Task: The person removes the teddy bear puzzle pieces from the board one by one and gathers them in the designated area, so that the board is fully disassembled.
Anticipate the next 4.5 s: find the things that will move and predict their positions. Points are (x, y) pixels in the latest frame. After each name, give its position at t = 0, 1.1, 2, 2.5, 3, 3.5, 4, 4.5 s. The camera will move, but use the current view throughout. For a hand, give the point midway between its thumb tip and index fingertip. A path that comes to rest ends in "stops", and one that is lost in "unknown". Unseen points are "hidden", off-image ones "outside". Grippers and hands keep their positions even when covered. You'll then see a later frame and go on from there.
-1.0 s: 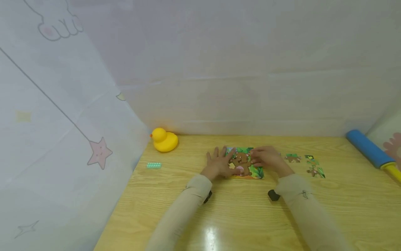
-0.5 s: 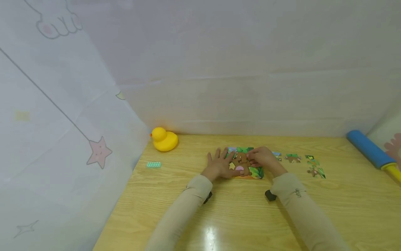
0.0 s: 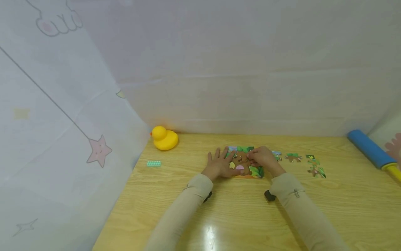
brown bear face center puzzle piece: (243, 160) (242, 159) (272, 158) (289, 162) (298, 167) stops
right hand: (242, 156) (241, 154) (270, 154) (289, 158) (297, 162) (301, 159) (302, 159) (301, 156)

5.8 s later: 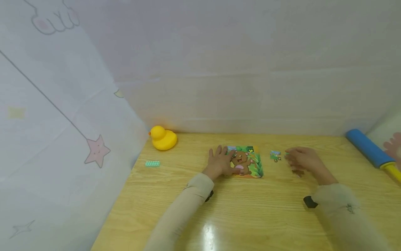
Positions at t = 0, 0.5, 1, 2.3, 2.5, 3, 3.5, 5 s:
puzzle edge piece with bear paw and yellow-green background: hidden (230, 160) (230, 160) (230, 160) (231, 159) (231, 159) (233, 156) (277, 163)
right hand: (282, 150) (252, 149) (235, 154) (231, 156) (232, 155) (233, 157) (237, 153) (279, 160)

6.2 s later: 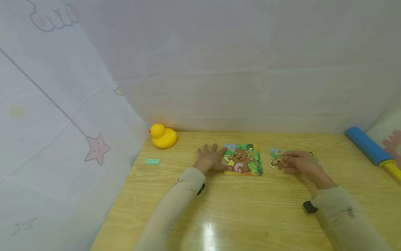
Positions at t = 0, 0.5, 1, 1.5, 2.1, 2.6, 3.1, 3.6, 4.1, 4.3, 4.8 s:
green leafy corner puzzle piece: (256, 169) (256, 169) (256, 169) (256, 169) (255, 170) (255, 169) (256, 166) (277, 165) (296, 169) (304, 171) (318, 180)
right hand: (278, 156) (266, 154) (254, 155) (249, 159) (250, 158) (248, 159) (252, 158) (271, 157) (291, 160) (301, 162) (312, 170)

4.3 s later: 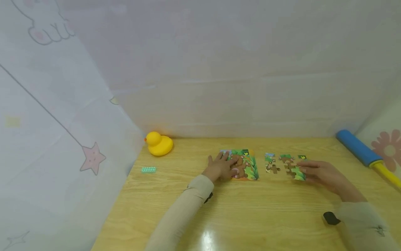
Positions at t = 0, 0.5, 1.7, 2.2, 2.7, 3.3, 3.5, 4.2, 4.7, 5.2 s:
green leafy corner puzzle piece: (298, 174) (312, 182) (318, 185) stops
right hand: (295, 165) (306, 173) (318, 173) (320, 173) (305, 165) (263, 159) (252, 160) (238, 165) (240, 169) (237, 167)

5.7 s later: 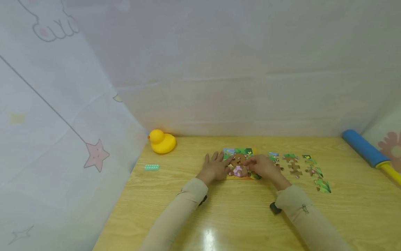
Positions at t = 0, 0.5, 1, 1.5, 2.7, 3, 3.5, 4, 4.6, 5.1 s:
puzzle piece with pink bear belly: (241, 171) (243, 169) (259, 166) (277, 167) (298, 179) (298, 181) (300, 183) stops
right hand: (240, 166) (244, 162) (260, 161) (279, 161) (299, 172) (299, 175) (301, 175) (303, 173) (282, 160) (252, 156)

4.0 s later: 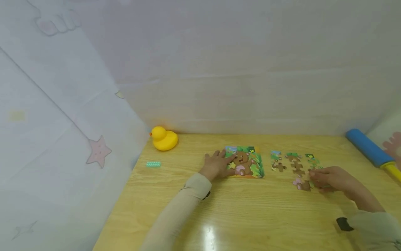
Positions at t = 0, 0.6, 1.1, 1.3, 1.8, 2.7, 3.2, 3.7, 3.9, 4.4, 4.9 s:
yellow corner puzzle piece with bear foot: (232, 172) (232, 172) (232, 172) (232, 172) (232, 172) (232, 171) (233, 170) (236, 168) (242, 167) (265, 169) (283, 178)
right hand: (306, 172) (285, 159) (254, 155) (244, 157) (234, 163) (233, 166) (231, 165) (234, 162) (240, 161) (262, 163) (279, 170)

